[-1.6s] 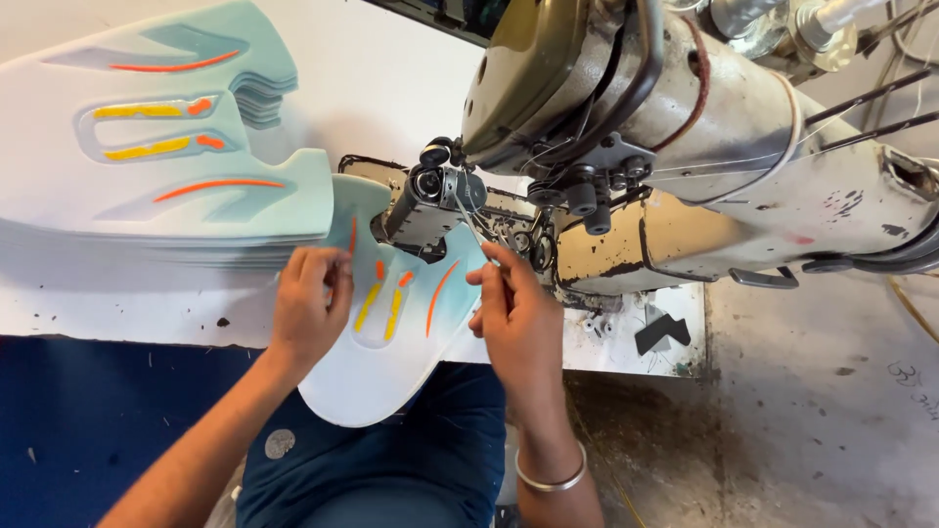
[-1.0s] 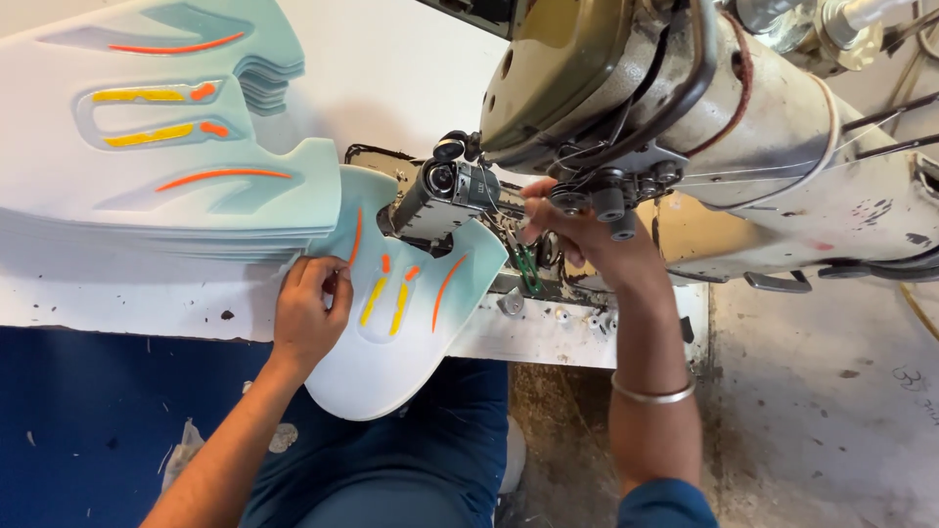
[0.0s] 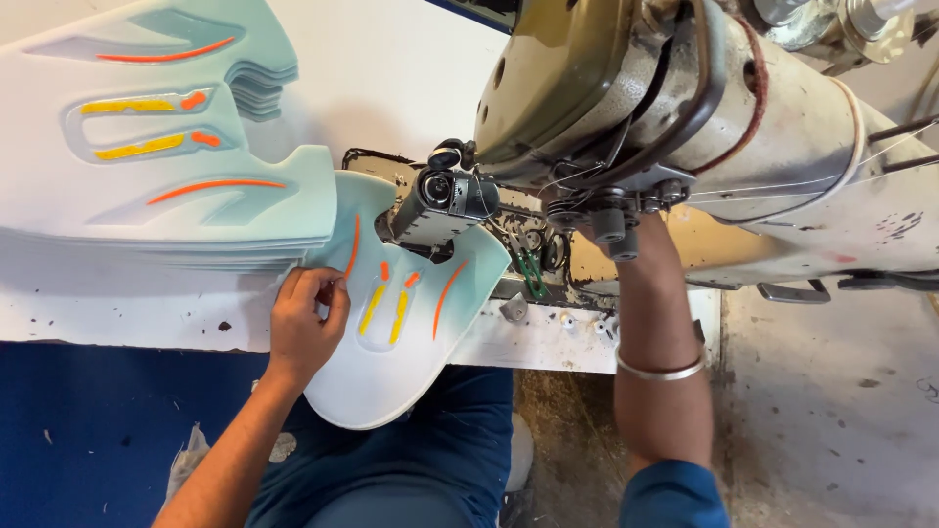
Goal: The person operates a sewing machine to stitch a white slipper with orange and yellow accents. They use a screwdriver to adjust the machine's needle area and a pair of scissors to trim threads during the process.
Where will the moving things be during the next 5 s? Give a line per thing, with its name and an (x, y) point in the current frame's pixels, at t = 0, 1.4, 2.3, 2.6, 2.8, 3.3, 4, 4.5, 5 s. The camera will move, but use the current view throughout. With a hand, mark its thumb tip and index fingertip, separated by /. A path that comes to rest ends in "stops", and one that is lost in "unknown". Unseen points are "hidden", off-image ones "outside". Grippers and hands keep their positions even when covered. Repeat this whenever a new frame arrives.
right hand: (566, 194)/(542, 174) (538, 212)/(537, 191) (522, 199)/(516, 180) (541, 205)/(534, 189) (544, 209)/(535, 200) (520, 201)/(517, 186) (533, 205)/(534, 192) (537, 204)/(538, 187) (536, 211)/(535, 197)

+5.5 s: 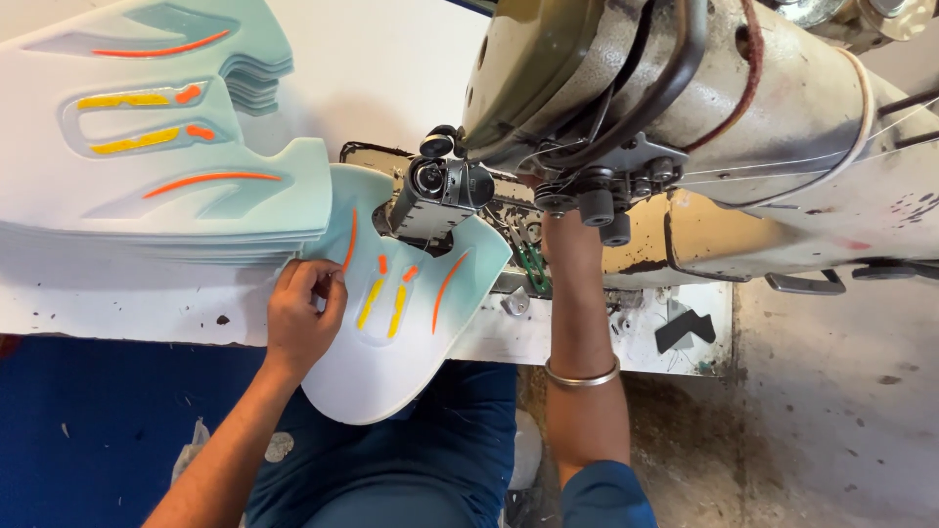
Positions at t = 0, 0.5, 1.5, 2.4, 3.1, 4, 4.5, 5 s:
right hand: (554, 205)/(557, 203) (548, 173)/(557, 147) (545, 175)/(546, 174) (551, 186)/(550, 164) (548, 178)/(547, 165) (549, 169)/(553, 150) (541, 169)/(543, 152) (623, 189)/(611, 175)

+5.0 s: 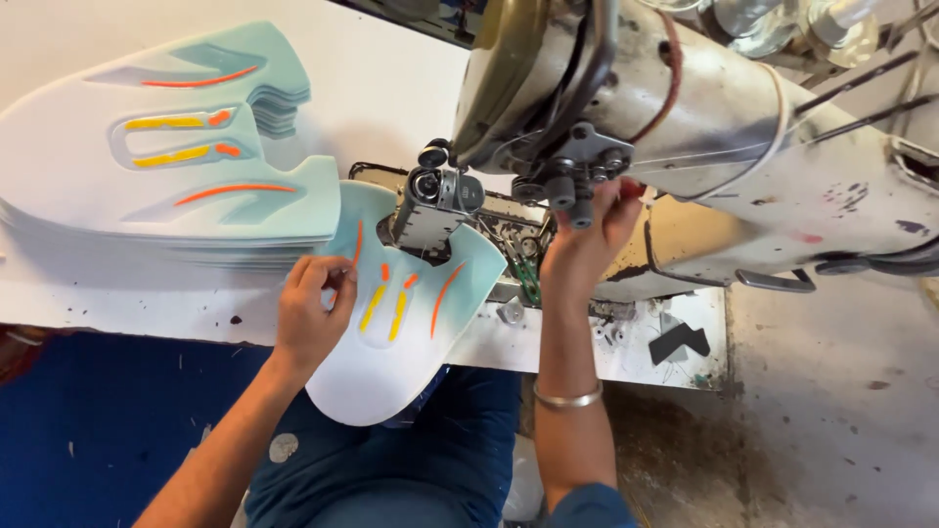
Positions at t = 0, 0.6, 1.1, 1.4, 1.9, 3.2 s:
red-handled screwdriver: hidden (485, 313) (483, 314) (486, 318) (486, 319) (462, 299)
left hand: (352, 272)/(349, 266) (407, 170)/(417, 169) (398, 190)/(400, 178) (414, 185)/(407, 179) (409, 176)/(410, 177) (426, 181)/(430, 178)
right hand: (607, 190)/(597, 178) (498, 306)/(494, 300) (498, 304)/(492, 296) (498, 304)/(490, 296) (497, 303)/(492, 296) outside

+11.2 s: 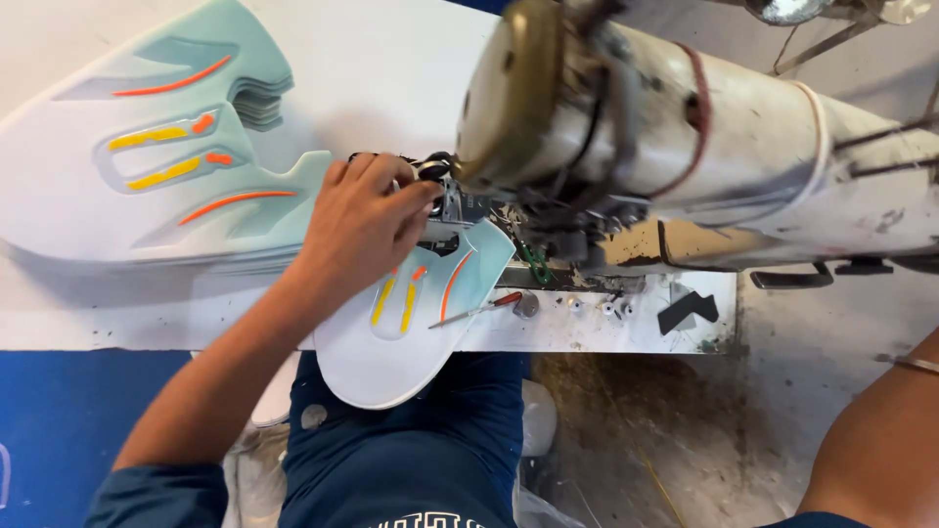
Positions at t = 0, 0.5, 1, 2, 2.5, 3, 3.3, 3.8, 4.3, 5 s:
red-handled screwdriver: (481, 309) (481, 309) (481, 309) (481, 309) (481, 309) (481, 309) (481, 309) (481, 309) (436, 334) (475, 293)
small metal bobbin with white thread: (575, 305) (575, 305) (575, 305) (575, 305) (575, 305) (575, 305) (575, 305) (575, 305) (575, 305) (534, 345)
sewing machine handwheel: hidden hidden (910, 244) outside outside outside outside outside stops
white and mint slipper upper with orange and yellow accents: (393, 308) (393, 308) (393, 308) (393, 308) (393, 308) (393, 308) (393, 308) (393, 308) (359, 336) (367, 343)
left hand: (423, 210)/(434, 193) (389, 211)/(393, 207) (395, 222)/(387, 212) (372, 265)/(367, 265) (358, 251)/(341, 222) (381, 226)/(386, 202) (388, 212)/(395, 196) (370, 369)/(360, 353) (408, 418)/(402, 377) (397, 406)/(386, 370)

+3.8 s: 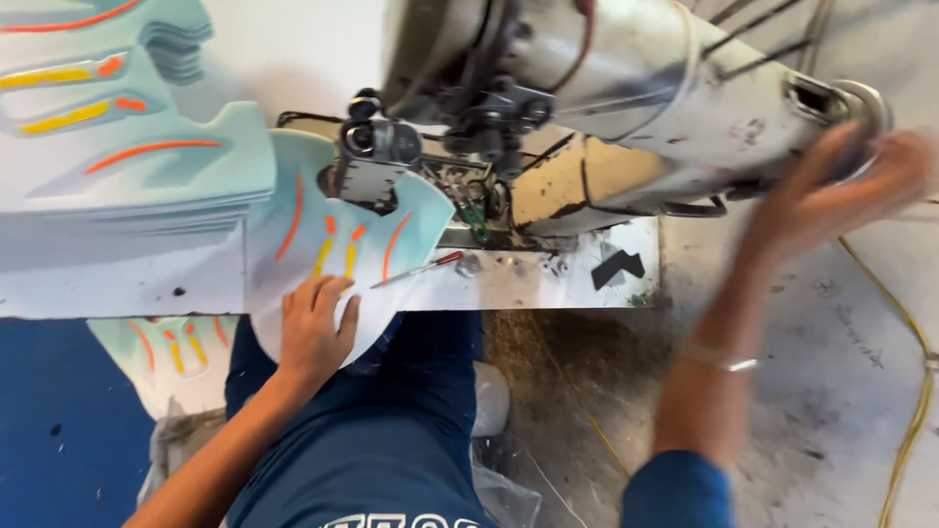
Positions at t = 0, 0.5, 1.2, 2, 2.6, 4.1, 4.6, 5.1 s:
red-handled screwdriver: (421, 268) (420, 290) (459, 254) hidden hidden hidden hidden hidden
small metal bobbin with white thread: (518, 265) (518, 265) (494, 298) (458, 346) (383, 334) (309, 288) (317, 141) (358, 207)
white and mint slipper upper with orange and yellow accents: (336, 260) (347, 283) stops
left hand: (357, 303)/(348, 285) (391, 362)/(388, 316) (382, 345)/(372, 311) (449, 367)/(462, 330) (373, 349)/(377, 333) (299, 299)/(308, 293) (288, 147)/(313, 154) (341, 218)/(354, 211)
right hand: (850, 126)/(880, 136) (451, 296)/(443, 285) (472, 266)/(478, 252) (475, 357)/(456, 338) (426, 341)/(427, 356) (427, 363)/(423, 379) (414, 215)/(436, 226) (445, 371)/(464, 384)

